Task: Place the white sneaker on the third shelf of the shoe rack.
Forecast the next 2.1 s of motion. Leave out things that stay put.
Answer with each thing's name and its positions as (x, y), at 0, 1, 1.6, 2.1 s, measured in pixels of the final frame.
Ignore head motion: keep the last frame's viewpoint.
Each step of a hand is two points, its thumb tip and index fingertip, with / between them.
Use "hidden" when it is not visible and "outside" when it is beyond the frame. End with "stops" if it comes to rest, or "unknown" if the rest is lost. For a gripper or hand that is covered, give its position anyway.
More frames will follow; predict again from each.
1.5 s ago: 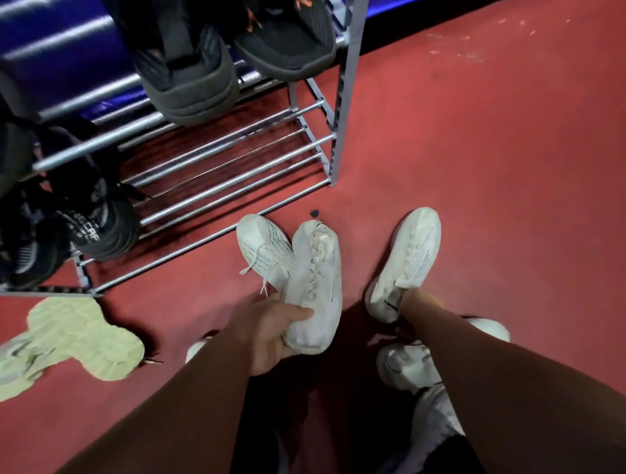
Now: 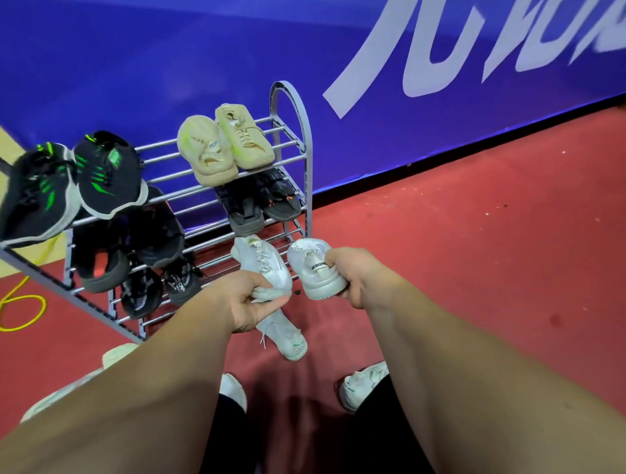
white sneaker with glossy toe: (262, 266) (245, 251) (250, 251) (252, 249)
white sneaker with black lettering: (315, 267) (290, 246) (280, 241) (290, 237)
left hand: (274, 298)/(278, 289) (256, 274)/(246, 273) (257, 277)/(241, 263) (257, 269)/(245, 256)
right hand: (329, 267)/(320, 263) (299, 257)/(295, 246) (287, 249)/(296, 250) (296, 249)/(301, 241)

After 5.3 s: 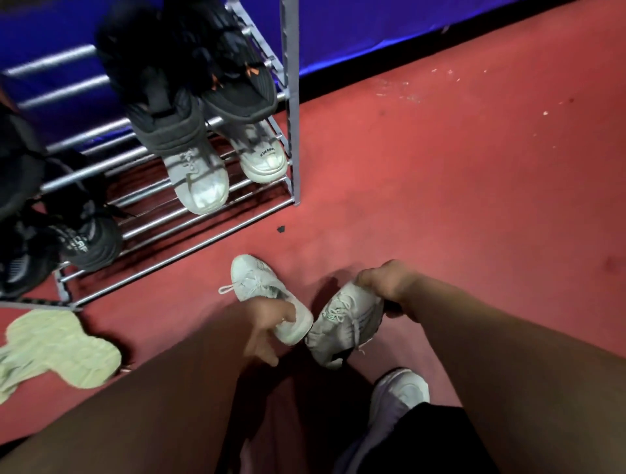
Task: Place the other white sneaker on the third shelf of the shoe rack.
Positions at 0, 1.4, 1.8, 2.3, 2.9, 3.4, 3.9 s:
white knit sneaker with green heel mark: (269, 296) hidden outside outside (40, 336) (68, 302) (92, 293)
white knit sneaker: (344, 321) hidden outside (108, 364) (138, 269) (158, 260) (155, 265)

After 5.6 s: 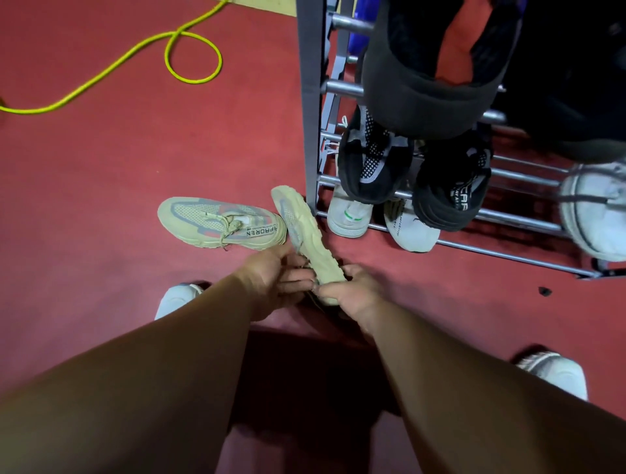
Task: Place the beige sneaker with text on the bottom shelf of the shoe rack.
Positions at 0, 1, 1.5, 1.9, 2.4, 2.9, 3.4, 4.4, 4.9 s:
beige sneaker with text strap: (221, 224) (311, 322) (330, 340) (350, 348) outside hidden hidden (547, 372) (543, 342)
beige sneaker with text strap: (308, 242) (375, 352) (383, 336) (385, 306) outside hidden hidden (623, 381) outside
left hand: (295, 247)/(307, 264) (292, 334)/(285, 330) (335, 350)/(325, 347) (358, 361)/(366, 364) outside/(432, 445) unknown
right hand: (311, 295)/(329, 274) (414, 306)/(425, 284) (369, 319)/(389, 321) (386, 346)/(403, 336) outside unknown

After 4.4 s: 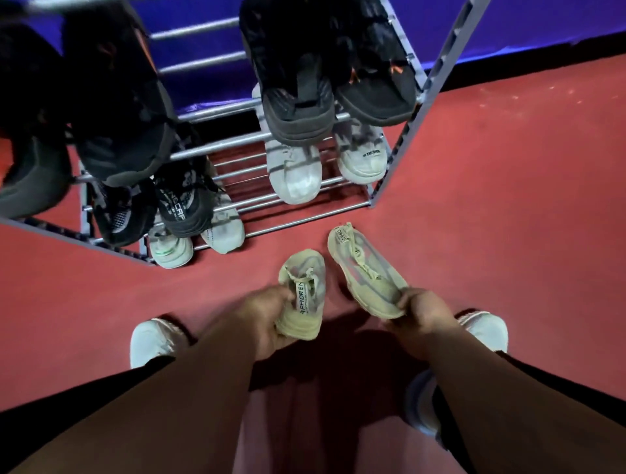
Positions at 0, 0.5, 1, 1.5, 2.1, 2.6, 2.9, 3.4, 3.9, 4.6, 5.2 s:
beige sneaker with text strap: (302, 293) (295, 275) (289, 268) (296, 261) (293, 260) (294, 256) (288, 240) (292, 220) (292, 222) (308, 210) (307, 211)
beige sneaker with text strap: (367, 271) (355, 223) (344, 202) (341, 199) (345, 193) stops
left hand: (293, 301)/(307, 301) (288, 283)/(300, 281) (292, 286)/(302, 277) (290, 290)/(303, 272) (292, 291)/(300, 263) (293, 286)/(299, 261) (295, 261)/(291, 255) (292, 237)/(298, 238) (291, 236)/(296, 235) (300, 214)/(305, 215) (300, 207)/(299, 211)
right hand: (396, 311)/(388, 292) (375, 255)/(368, 233) (342, 243)/(333, 244) (345, 219)/(340, 217) (347, 208)/(346, 205) (346, 227)/(340, 228) (335, 243)/(328, 243) (342, 258)/(334, 254) (348, 256)/(341, 255) (356, 257)/(349, 258) (358, 262)/(352, 261)

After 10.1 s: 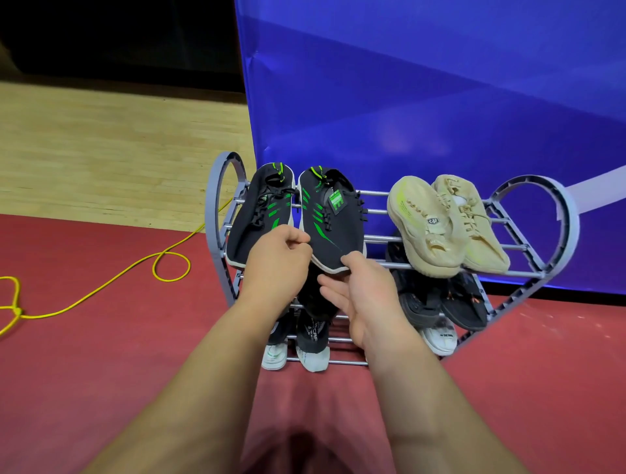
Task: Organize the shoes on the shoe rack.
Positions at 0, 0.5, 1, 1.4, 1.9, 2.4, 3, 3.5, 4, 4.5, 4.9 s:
black and green sneaker with tag: (332, 218) (367, 213) (397, 212) (385, 230) (361, 203) (333, 216) (331, 217) (333, 215) (322, 216) (321, 232) (321, 232)
black and green sneaker: (262, 211) (262, 211) (262, 211) (262, 211) (262, 211) (262, 211) (261, 215) (262, 206) (256, 186) (272, 187) (292, 242)
left hand: (305, 248)/(314, 241) (312, 245)/(314, 245) (310, 208)/(314, 222) (302, 205)/(314, 217) (333, 253)/(315, 250) (329, 248)/(330, 254) (258, 254)/(269, 261) (261, 247)/(268, 241) (256, 234)/(255, 229) (202, 214)/(224, 211) (191, 216)/(215, 229)
right hand: (343, 261)/(336, 257) (403, 252)/(404, 232) (477, 239)/(456, 235) (484, 229)/(462, 224) (362, 229)/(370, 212) (342, 249)/(343, 230) (350, 250)/(343, 240) (354, 246)/(343, 232) (338, 246)/(336, 235) (373, 224)/(368, 245) (398, 212)/(367, 228)

